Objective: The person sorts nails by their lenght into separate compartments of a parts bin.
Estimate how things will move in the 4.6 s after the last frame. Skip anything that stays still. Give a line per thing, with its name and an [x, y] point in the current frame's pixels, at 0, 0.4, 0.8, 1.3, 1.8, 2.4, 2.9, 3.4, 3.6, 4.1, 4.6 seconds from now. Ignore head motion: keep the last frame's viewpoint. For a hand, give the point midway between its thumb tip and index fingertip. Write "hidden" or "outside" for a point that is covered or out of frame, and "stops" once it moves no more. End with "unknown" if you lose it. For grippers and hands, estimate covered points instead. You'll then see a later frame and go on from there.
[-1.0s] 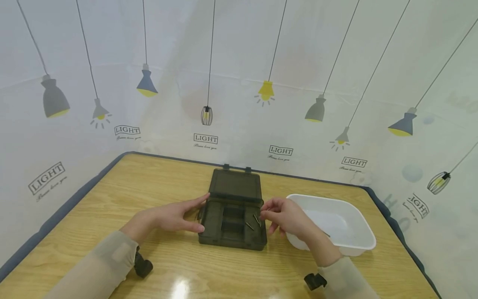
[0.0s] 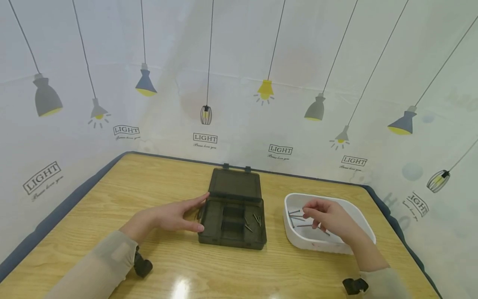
long metal nail: [324, 231] [324, 231] [324, 231] [322, 230] [322, 229] [322, 227] [317, 211] [285, 197] [268, 200] [230, 206] [219, 214]
right hand: [300, 207] [320, 219] [319, 225] [319, 225] [319, 225] [318, 224] [311, 209] [282, 199] [266, 200] [232, 204] [222, 206]

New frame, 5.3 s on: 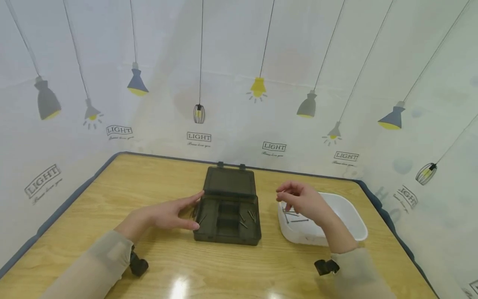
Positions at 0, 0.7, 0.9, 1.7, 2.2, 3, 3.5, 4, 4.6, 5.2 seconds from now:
long metal nail: [300, 221] [300, 221] [300, 221] [300, 221] [301, 222] [302, 208] [299, 195] [280, 190] [251, 188] [235, 192]
right hand: [276, 193] [301, 215] [301, 217] [301, 219] [302, 220] [303, 208] [298, 197] [279, 193] [252, 190] [236, 194]

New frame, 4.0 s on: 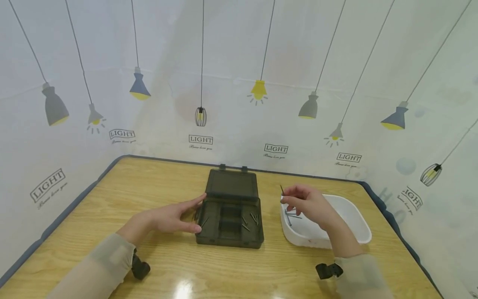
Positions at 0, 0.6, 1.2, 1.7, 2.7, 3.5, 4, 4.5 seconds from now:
long metal nail: [282, 192] [253, 190] [237, 194] [226, 200] [218, 206] [202, 220] stops
right hand: [281, 195] [254, 192] [238, 197] [228, 202] [219, 207] [247, 196] [283, 197] [289, 207]

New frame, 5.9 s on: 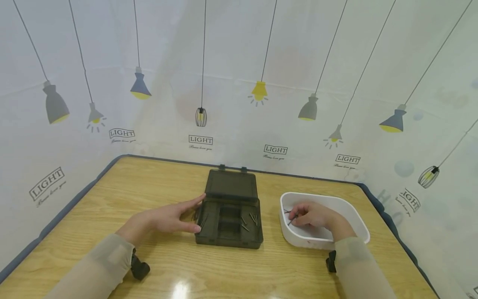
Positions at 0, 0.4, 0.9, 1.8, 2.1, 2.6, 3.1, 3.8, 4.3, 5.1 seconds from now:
long metal nail: [292, 219] [292, 220] [292, 220] [296, 214] [293, 208] [283, 200] [261, 198] [237, 204] [224, 211] [215, 216]
right hand: [289, 218] [290, 219] [289, 219] [294, 212] [292, 207] [281, 198] [261, 196] [239, 200] [227, 204] [218, 206]

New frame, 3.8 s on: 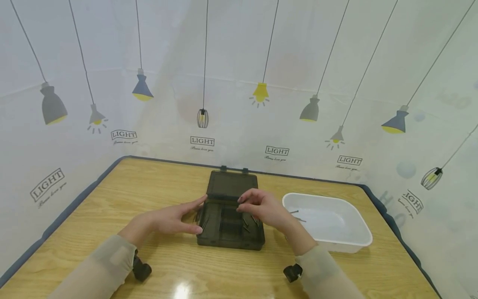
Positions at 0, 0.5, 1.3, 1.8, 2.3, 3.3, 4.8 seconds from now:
long metal nail: [239, 205] [226, 212] [216, 217] [211, 229] stops
right hand: [240, 202] [229, 205] [219, 207] [229, 206] [266, 198] [295, 205] [294, 216]

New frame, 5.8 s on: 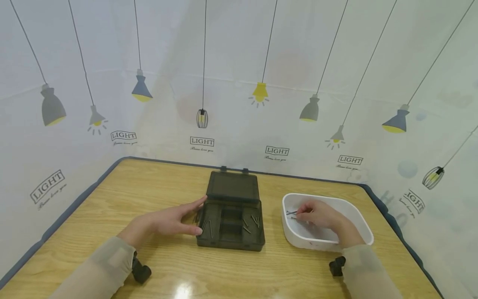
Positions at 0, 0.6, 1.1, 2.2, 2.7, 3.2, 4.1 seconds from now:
long metal nail: [294, 213] [296, 209] [293, 199] [260, 197] [249, 200] [239, 206] [222, 211]
right hand: [295, 214] [298, 210] [292, 200] [260, 198] [248, 201] [239, 204] [224, 210]

